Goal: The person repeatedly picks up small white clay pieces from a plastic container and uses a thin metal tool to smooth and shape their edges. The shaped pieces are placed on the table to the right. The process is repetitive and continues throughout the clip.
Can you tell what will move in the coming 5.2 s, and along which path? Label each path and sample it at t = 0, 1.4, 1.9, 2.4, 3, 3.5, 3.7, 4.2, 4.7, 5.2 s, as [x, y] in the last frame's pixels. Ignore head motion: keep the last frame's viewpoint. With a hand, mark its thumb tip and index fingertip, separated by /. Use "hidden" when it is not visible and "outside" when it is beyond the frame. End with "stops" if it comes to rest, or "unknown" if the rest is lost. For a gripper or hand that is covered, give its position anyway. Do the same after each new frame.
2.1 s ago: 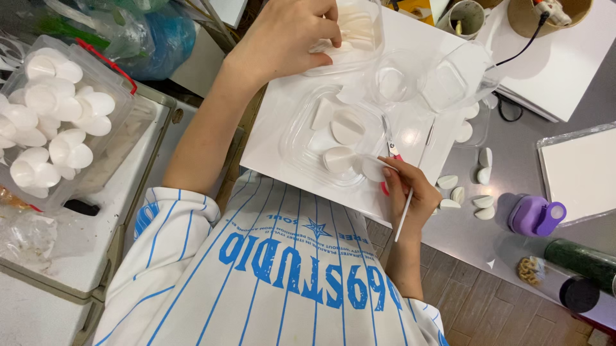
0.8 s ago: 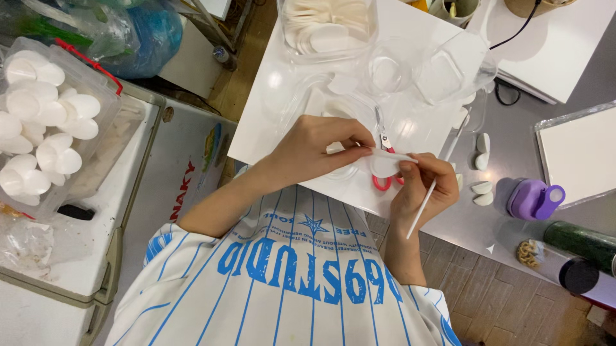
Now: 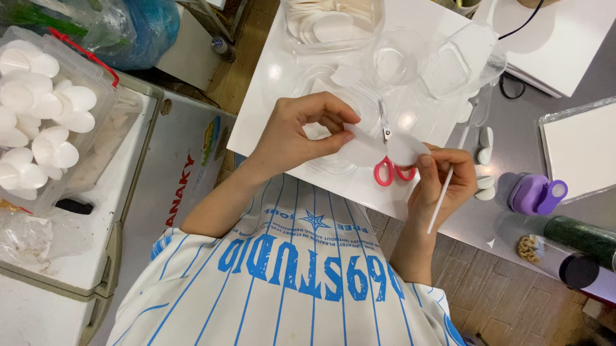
thin white-handled brush: [449, 179] [417, 175] [401, 170] [398, 168] [430, 178] [429, 175] [453, 180] [506, 142] [514, 54] [480, 216]
white folded petal piece: [406, 149] [371, 170] [377, 186] [378, 194] [378, 172] [376, 168] [366, 163] [353, 165] [332, 160] [353, 177]
left hand: [349, 139]/[354, 122] [357, 182]/[377, 158] [360, 197]/[383, 166] [359, 181]/[382, 163] [370, 194]/[380, 163] [368, 192]/[365, 150] [353, 188]/[352, 130] [336, 184]/[349, 155] [311, 172]/[326, 150] [326, 181]/[347, 166]
right hand: [424, 154]/[430, 156] [387, 169]/[389, 165] [410, 194]/[392, 187] [414, 187]/[392, 187] [387, 172]/[398, 163] [385, 168]/[396, 154] [376, 188]/[400, 178] [504, 178]/[504, 116] [472, 50]/[483, 63] [495, 257]/[458, 204]

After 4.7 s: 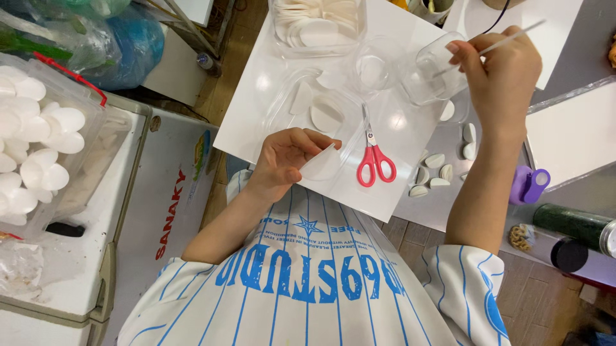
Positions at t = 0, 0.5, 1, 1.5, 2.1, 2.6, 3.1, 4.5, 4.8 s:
thin white-handled brush: [489, 48] [468, 207] [460, 204] [508, 98] [440, 191] [406, 193] [413, 180] [314, 74] [296, 75]
white folded petal piece: [321, 163] [343, 178] [351, 186] [311, 158] hidden hidden hidden [249, 170] [252, 168]
left hand: [301, 176]/[316, 154] [316, 184]/[336, 168] [320, 191]/[340, 174] [303, 186]/[290, 127] [310, 140]/[339, 113] [316, 143]/[349, 123] [317, 144]/[347, 124] [239, 188]/[223, 112] [236, 185]/[228, 111]
right hand: [449, 47]/[461, 59] [484, 245]/[446, 197] [445, 233]/[416, 188] [483, 92]/[483, 91] [404, 194]/[394, 164] [359, 192]/[357, 164] [363, 184]/[361, 157] [307, 93]/[306, 88] [301, 94]/[298, 87]

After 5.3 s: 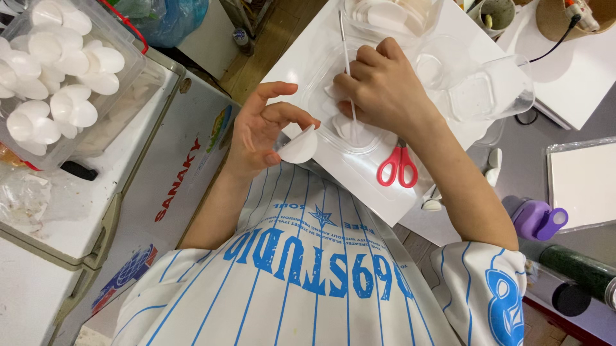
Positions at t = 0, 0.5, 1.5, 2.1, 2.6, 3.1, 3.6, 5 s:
thin white-handled brush: [348, 75] [372, 68] [390, 108] [426, 194] [431, 183] [428, 145] [419, 144] [425, 190]
white folded petal piece: [299, 146] [299, 143] [320, 137] [363, 145] [370, 143] [361, 144] [374, 150] [392, 162]
left hand: [284, 159]/[293, 87] [283, 152]/[292, 87] [301, 143]/[321, 87] [348, 164]/[357, 133] [354, 167]/[365, 136] [359, 148]/[358, 143] [361, 150]/[364, 145] [379, 55]/[394, 45]
right hand: [348, 100]/[350, 87] [358, 88]/[359, 82] [361, 133]/[361, 123] [371, 163]/[369, 160] [375, 157]/[375, 158] [361, 170]/[383, 143] [383, 156]/[386, 132] [395, 171]/[407, 163]

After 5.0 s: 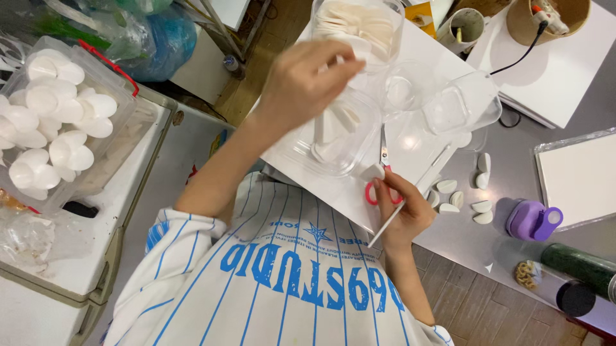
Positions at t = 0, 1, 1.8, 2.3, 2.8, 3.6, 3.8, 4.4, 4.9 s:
thin white-handled brush: [408, 197] [443, 198] [425, 175] [426, 173] [417, 166] [415, 182] [428, 188] [418, 194] [412, 189]
white folded petal piece: [373, 173] [398, 176] [381, 147] [374, 155] [372, 155] [374, 183] [384, 173] [377, 197] [371, 192]
left hand: [345, 76]/[356, 67] [347, 81]/[336, 81] [368, 161]/[359, 153] [367, 151]/[367, 139] [368, 158]/[365, 148] [361, 165]/[369, 158] [367, 213]/[376, 163] [361, 225]/[376, 183] [352, 230]/[378, 177]
right hand: [378, 181]/[388, 173] [405, 178]/[421, 175] [386, 154]/[401, 151] [378, 160]/[392, 158] [364, 163]/[380, 152] [386, 181]/[386, 178] [387, 174]/[397, 172] [396, 215]/[401, 195] [396, 213]/[399, 192]

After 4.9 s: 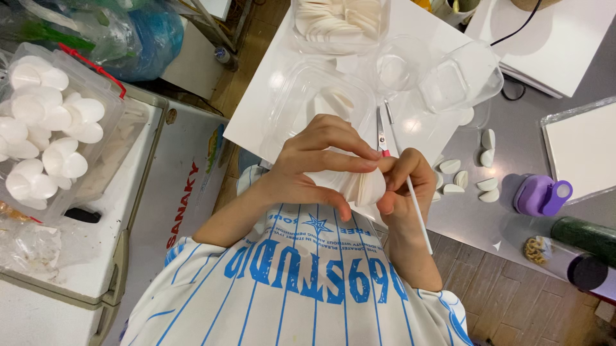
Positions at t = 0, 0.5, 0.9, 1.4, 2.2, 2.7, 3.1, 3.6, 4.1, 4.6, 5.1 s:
thin white-handled brush: [408, 179] [410, 180] [412, 188] [418, 191] [417, 178] [421, 180] [424, 185] [423, 189] [504, 216] [521, 216] [463, 202]
white folded petal piece: [365, 185] [377, 180] [381, 182] [379, 186] [378, 180] [386, 182] [390, 190] [398, 199] [512, 187] [463, 206] [463, 206]
left hand: [347, 225]/[370, 170] [353, 217]/[371, 161] [377, 199]/[384, 174] [377, 207]/[383, 176] [375, 205]/[385, 165] [353, 226]/[375, 163] [363, 198]/[388, 164] [373, 233]/[401, 181] [308, 99]/[292, 59] [310, 123]/[320, 82] [310, 126]/[318, 75]
right hand: [392, 205]/[396, 182] [389, 203]/[395, 184] [372, 215]/[392, 198] [384, 192]/[398, 194] [383, 200]/[405, 186] [401, 204]/[404, 185] [406, 212]/[407, 188] [409, 216]/[407, 193] [502, 190]/[509, 205] [516, 192]/[517, 199] [403, 189]/[430, 177]

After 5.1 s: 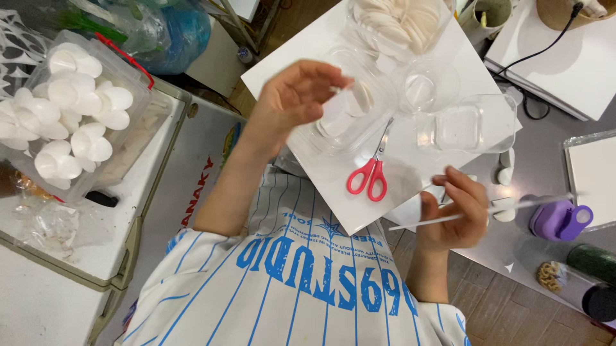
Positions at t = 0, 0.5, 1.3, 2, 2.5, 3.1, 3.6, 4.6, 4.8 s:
thin white-handled brush: [481, 212] [425, 152] [404, 180] [418, 175] [430, 167] [464, 167] [450, 162] [420, 165] [413, 163]
white folded petal piece: [337, 101] [356, 163] [358, 175] [372, 172] [381, 169] [399, 153] [394, 152] [382, 164] [390, 181]
white oval petal piece: hidden hidden hidden hidden hidden [390, 147] [377, 136] hidden hidden
left hand: [331, 127]/[342, 77] [338, 154]/[358, 144] [386, 32]/[392, 22] [381, 14]/[377, 12] [386, 16]/[379, 6] [378, 142]/[390, 127] [369, 127]/[383, 112] [364, 153]/[384, 135] [372, 172]/[387, 157]
right hand: [419, 196]/[448, 185] [363, 158]/[380, 148] [371, 174]/[376, 167] [386, 170]/[391, 162] [395, 163]/[402, 159] [406, 148]/[421, 146] [405, 155]/[416, 146] [410, 169]/[398, 159] [435, 176]/[409, 178]

